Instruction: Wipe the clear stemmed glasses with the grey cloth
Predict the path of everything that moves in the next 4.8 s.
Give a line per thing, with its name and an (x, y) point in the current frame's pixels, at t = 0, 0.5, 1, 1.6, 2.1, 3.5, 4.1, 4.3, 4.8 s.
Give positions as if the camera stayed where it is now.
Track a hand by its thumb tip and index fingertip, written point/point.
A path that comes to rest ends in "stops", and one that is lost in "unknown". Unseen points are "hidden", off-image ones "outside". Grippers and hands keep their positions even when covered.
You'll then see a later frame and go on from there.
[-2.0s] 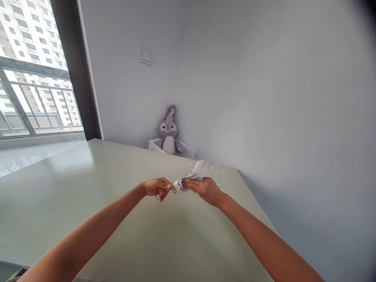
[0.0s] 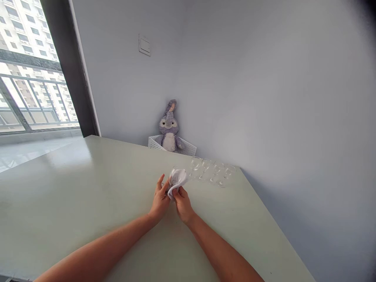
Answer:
grey cloth: (177, 180) (170, 194) (182, 180) (182, 186) (160, 233) (160, 233) (162, 217) (176, 218) (183, 191)
clear stemmed glass: (172, 185) (168, 186) (163, 181) (167, 183) (159, 172) (195, 172) stops
left hand: (172, 192)/(173, 177) (170, 183)/(172, 177) (167, 180)/(162, 170) (173, 187)/(166, 171) (164, 177)/(156, 164) (174, 192)/(174, 182) (171, 186)/(174, 184) (170, 192)/(182, 186) (174, 194)/(177, 186)
right hand: (174, 187)/(170, 183) (174, 189)/(171, 197) (179, 187)/(178, 188) (175, 189)/(173, 185) (171, 199)/(172, 201) (195, 184)/(193, 183) (161, 228)/(161, 229) (183, 201)/(183, 211) (187, 200)/(181, 194)

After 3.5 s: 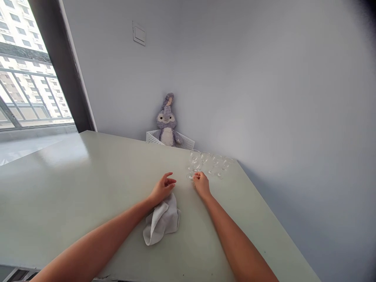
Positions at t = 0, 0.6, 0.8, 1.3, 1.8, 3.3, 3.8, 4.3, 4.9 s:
grey cloth: (162, 221) (162, 208) (176, 208) (183, 182) (175, 190) (131, 173) (189, 224) (229, 201) (202, 222)
left hand: (174, 185)/(174, 174) (171, 178)/(174, 176) (171, 183)/(182, 177) (174, 184)/(177, 177) (182, 203)/(181, 189) (144, 180)/(137, 172) (181, 222)/(187, 221) (171, 204)/(176, 202) (194, 174)/(194, 171)
right hand: (194, 176)/(192, 176) (162, 218)/(162, 219) (183, 191)/(183, 201) (188, 190)/(182, 185) (191, 203)/(186, 205) (189, 202)/(186, 206) (186, 209)/(181, 201) (227, 195)/(226, 193) (188, 206)/(192, 211)

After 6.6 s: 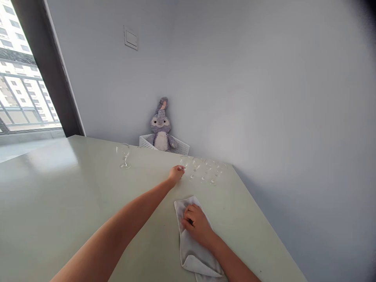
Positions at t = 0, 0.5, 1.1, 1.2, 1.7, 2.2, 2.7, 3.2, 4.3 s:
clear stemmed glass: (184, 165) (134, 170) (116, 166) stops
clear stemmed glass: (195, 168) (195, 168) (195, 168) (195, 168) (195, 168) (176, 175) (111, 182) (102, 177) (102, 176)
clear stemmed glass: (206, 171) (206, 171) (206, 171) (206, 171) (206, 171) (206, 171) (206, 171) (207, 174) (175, 176)
left hand: (185, 172)/(184, 168) (139, 173)/(139, 170) (119, 172)/(112, 168) (121, 174)/(115, 169) (193, 175)/(188, 168) (177, 179)/(177, 177) (120, 185)/(118, 184) (110, 184)/(108, 181) (177, 184)/(173, 173)
right hand: (182, 220)/(187, 226) (182, 220)/(190, 226) (183, 219)/(189, 227) (182, 219)/(189, 227) (182, 218)/(187, 225) (182, 219)/(188, 225) (182, 220)/(189, 228) (204, 183)/(205, 178) (213, 179)/(221, 174)

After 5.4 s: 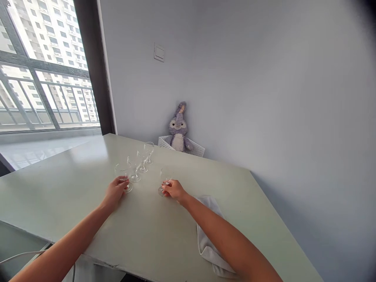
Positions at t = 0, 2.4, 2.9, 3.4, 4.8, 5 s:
grey cloth: (213, 238) (238, 178) (243, 193) (192, 200) (195, 233) (197, 226)
clear stemmed glass: (164, 181) (143, 173) stops
right hand: (162, 187)/(162, 184) (232, 174)/(235, 171) (235, 188)/(239, 183) (184, 202)/(184, 189) (229, 244)/(222, 242) (233, 231)/(226, 228)

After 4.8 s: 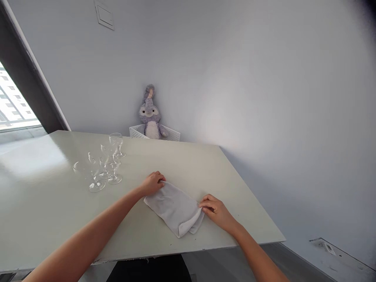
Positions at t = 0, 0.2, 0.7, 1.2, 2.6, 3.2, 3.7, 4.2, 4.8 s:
grey cloth: (175, 208) (176, 202) (181, 188) (182, 198) (194, 180) (195, 178) (174, 185) (172, 190) (174, 189)
clear stemmed glass: (112, 169) (112, 169) (112, 169) (112, 169) (111, 169) (150, 163) (163, 165) (168, 167) (172, 169)
left hand: (163, 183)/(166, 183) (162, 178)/(162, 180) (157, 167)/(155, 171) (163, 183)/(164, 178) (120, 172)/(107, 171) (145, 159)/(148, 161) (168, 165)/(166, 160) (173, 172)/(171, 163) (172, 170)/(176, 164)
right hand: (204, 207)/(198, 208) (206, 197)/(200, 196) (214, 185)/(211, 186) (205, 187)/(201, 184) (184, 175)/(184, 171) (193, 167)/(191, 173) (180, 171)/(174, 169) (175, 179)/(170, 172) (175, 181)/(172, 174)

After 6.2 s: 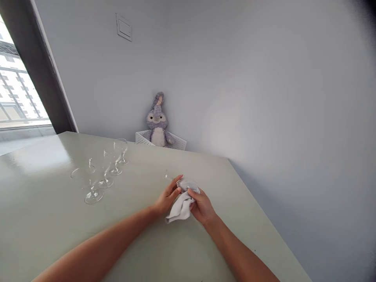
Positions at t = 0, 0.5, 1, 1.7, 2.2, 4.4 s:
grey cloth: (183, 204) (184, 200) (190, 200) (189, 187) (192, 186) (167, 230)
clear stemmed glass: (182, 186) (184, 189) (185, 193) (185, 195) (186, 190) (220, 165)
left hand: (179, 186)/(182, 177) (180, 188)/(183, 181) (180, 196)/(175, 200) (179, 198)/(177, 205) (182, 194)/(181, 196) (173, 191)/(177, 182)
right hand: (186, 190)/(183, 189) (186, 191)/(186, 190) (193, 200)/(190, 200) (186, 195)/(180, 187) (199, 181)/(194, 181) (216, 162)/(217, 162)

